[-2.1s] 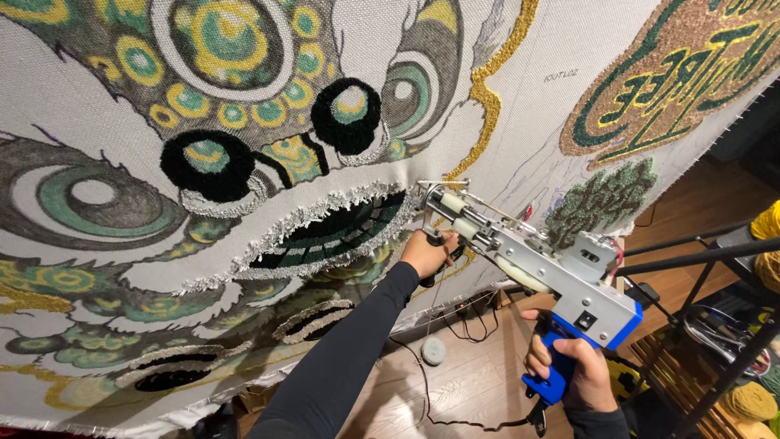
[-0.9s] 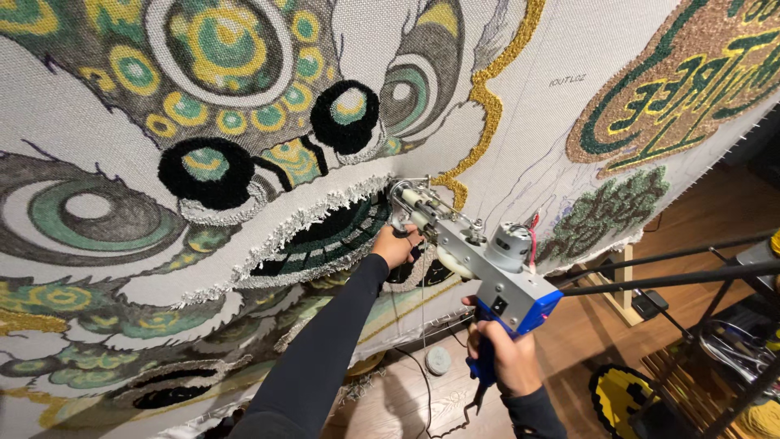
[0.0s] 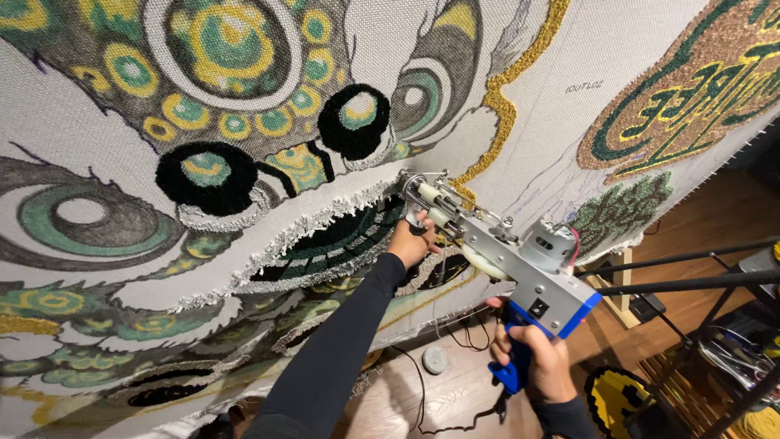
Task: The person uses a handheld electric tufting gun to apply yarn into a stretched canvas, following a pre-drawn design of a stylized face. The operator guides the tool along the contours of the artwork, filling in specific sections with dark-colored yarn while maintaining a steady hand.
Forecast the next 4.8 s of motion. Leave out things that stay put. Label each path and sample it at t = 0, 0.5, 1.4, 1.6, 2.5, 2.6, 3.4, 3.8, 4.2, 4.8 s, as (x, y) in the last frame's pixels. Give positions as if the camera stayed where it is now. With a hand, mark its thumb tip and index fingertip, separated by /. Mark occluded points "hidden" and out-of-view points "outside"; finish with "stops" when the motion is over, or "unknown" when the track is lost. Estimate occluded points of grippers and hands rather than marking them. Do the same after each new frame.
silver and blue tufting gun: (509, 270) (559, 284) (540, 299) (540, 297) (488, 277) (485, 274) (504, 270) (553, 277) (569, 298) (544, 293)
left hand: (433, 229)/(427, 214) (461, 250)/(460, 246) (452, 272)/(443, 278) (452, 270)/(444, 273) (423, 240)/(417, 244) (418, 237)/(408, 243) (429, 228)/(421, 236) (458, 243)/(458, 240) (470, 259)/(467, 260) (451, 263)/(452, 259)
right hand: (518, 332)/(493, 304) (575, 354)/(537, 324) (559, 369)/(525, 339) (558, 366)/(523, 337) (490, 336)/(472, 316) (483, 334)/(465, 316) (504, 334)/(484, 309) (567, 346)/(533, 315) (589, 373)/(547, 338) (562, 362)/(526, 334)

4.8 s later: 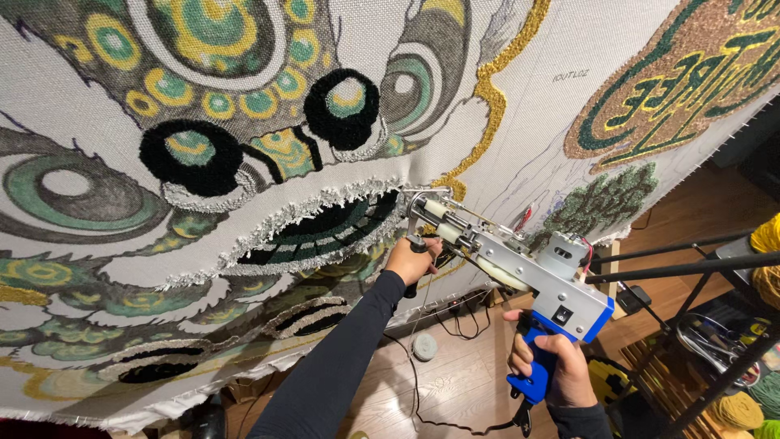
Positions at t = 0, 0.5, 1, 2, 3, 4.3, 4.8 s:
silver and blue tufting gun: (529, 276) (496, 261) (475, 251) (492, 248) (572, 273) (535, 257) (480, 250)
left hand: (439, 247)/(440, 244) (423, 231)/(424, 226) (400, 214)/(383, 224) (417, 211)/(411, 210) (460, 263)/(459, 260) (434, 250)/(436, 256) (412, 225)/(410, 226)
right hand: (543, 341)/(509, 315) (503, 324)/(480, 301) (471, 308)/(456, 299) (491, 307)/(475, 288) (603, 346)/(556, 316) (556, 321)/(520, 301) (489, 309)/(475, 289)

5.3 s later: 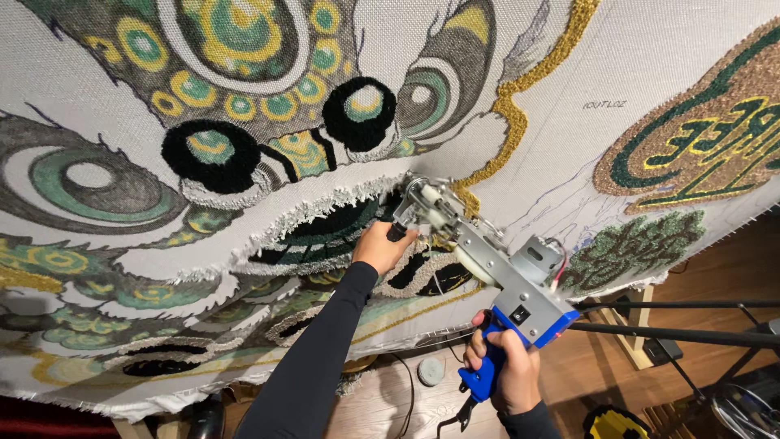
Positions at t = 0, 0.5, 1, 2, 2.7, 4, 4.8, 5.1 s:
silver and blue tufting gun: (497, 271) (512, 268) (569, 289) (560, 302) (549, 296) (498, 274) (547, 280) (564, 292)
left hand: (418, 231)/(399, 248) (430, 231)/(421, 239) (467, 255)/(469, 244) (460, 270)/(460, 266) (448, 272)/(454, 269) (422, 234)/(422, 235) (453, 243)/(453, 224) (466, 254)/(467, 250)
right hand: (496, 334)/(479, 323) (514, 334)/(491, 311) (585, 362)/(542, 325) (578, 372)/(536, 343) (566, 368)/(527, 341) (494, 331)/(480, 323) (552, 345)/(518, 317) (577, 362)/(537, 333)

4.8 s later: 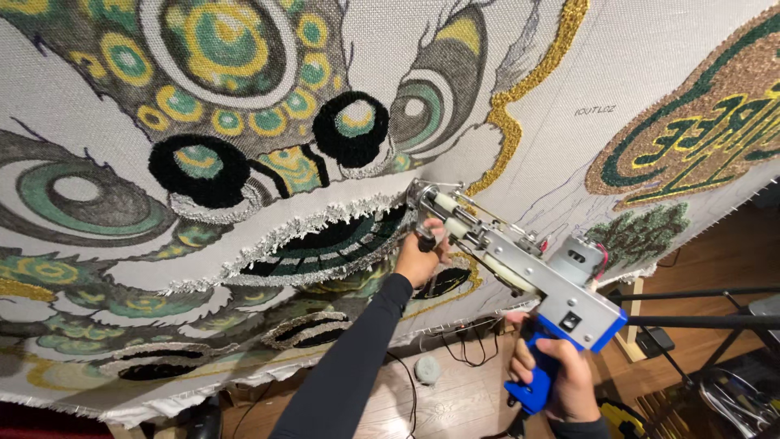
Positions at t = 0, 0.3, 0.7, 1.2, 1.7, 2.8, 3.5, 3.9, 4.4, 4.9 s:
silver and blue tufting gun: (539, 278) (556, 290) (567, 301) (539, 295) (513, 285) (512, 271) (570, 295) (550, 303) (539, 306) (539, 297)
left hand: (446, 243)/(445, 224) (459, 253)/(460, 249) (467, 265)/(466, 260) (450, 266)/(448, 266) (437, 256)/(436, 249) (428, 236)/(436, 219) (467, 258)/(462, 253) (463, 275)/(457, 266) (455, 281)/(450, 270) (452, 273)/(452, 264)
right hand: (544, 343)/(511, 316) (570, 359)/(530, 331) (582, 371)/(538, 339) (556, 365)/(519, 341) (524, 350)/(496, 325) (515, 335)/(492, 310) (585, 368)/(540, 334) (568, 376)/(527, 346) (558, 375)/(518, 348) (554, 365)/(517, 340)

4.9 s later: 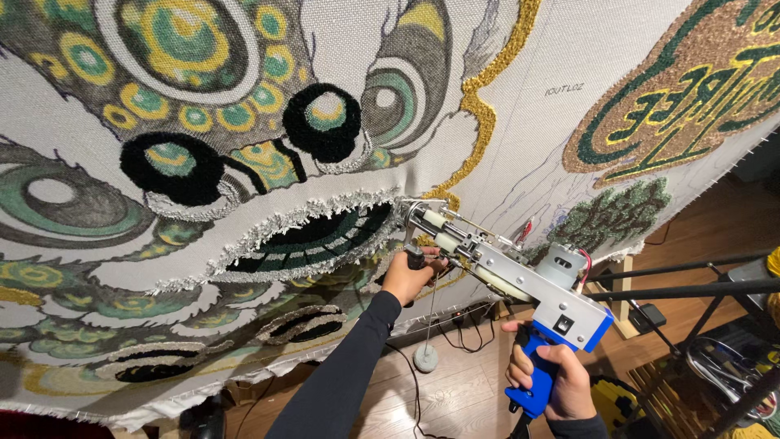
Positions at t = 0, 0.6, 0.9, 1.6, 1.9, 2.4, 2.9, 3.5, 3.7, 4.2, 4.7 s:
silver and blue tufting gun: (528, 283) (485, 268) (471, 266) (484, 264) (495, 262) (549, 279) (561, 296) (531, 289) (528, 288) (486, 273) (481, 267)
left hand: (441, 264)/(442, 255) (422, 240)/(418, 235) (408, 227)/(403, 240) (408, 222)/(391, 238) (417, 224)/(408, 227) (450, 247)/(451, 240) (459, 259)/(458, 256) (447, 266)/(442, 258) (446, 265)/(442, 258) (421, 241)/(421, 238) (411, 225)/(402, 239)
right hand: (544, 350)/(507, 327) (489, 328)/(472, 306) (471, 319)/(467, 310) (481, 323)/(469, 314) (497, 321)/(478, 303) (563, 342)/(526, 314) (575, 364)/(533, 334) (546, 353)/(511, 330) (543, 352)/(509, 328) (493, 330)/(487, 327) (481, 326)/(471, 314)

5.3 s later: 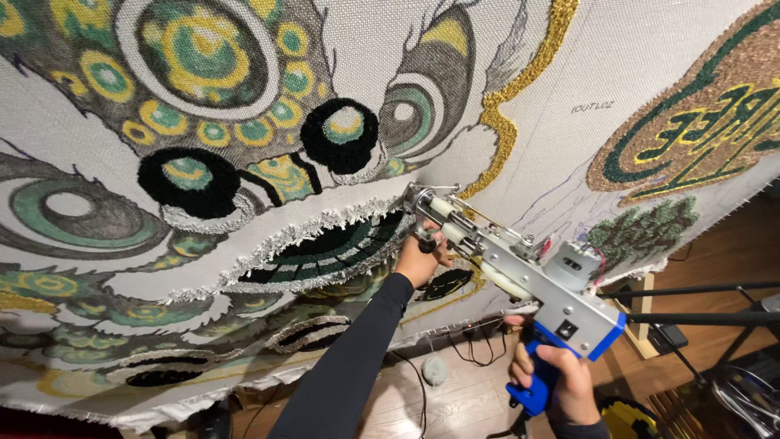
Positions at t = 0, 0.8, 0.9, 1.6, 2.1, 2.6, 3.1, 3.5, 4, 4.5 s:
silver and blue tufting gun: (536, 282) (559, 308) (555, 308) (523, 293) (484, 284) (493, 279) (522, 278) (573, 291) (567, 305) (560, 309)
left hand: (442, 244)/(440, 235) (463, 271)/(461, 268) (459, 272)/(460, 269) (440, 262)/(443, 257) (423, 240)/(418, 253) (421, 233)/(405, 243) (445, 241)/(441, 233) (469, 256)/(475, 259) (472, 276)/(467, 277) (470, 283)/(464, 281)
right hand: (545, 351)/(513, 321) (578, 378)/(534, 350) (572, 378)/(530, 350) (536, 358)/(510, 336) (482, 340)/(475, 334) (490, 336)/(481, 328) (524, 340)/(502, 317) (586, 365)/(545, 327) (580, 379)/(540, 343) (573, 380)/(535, 347)

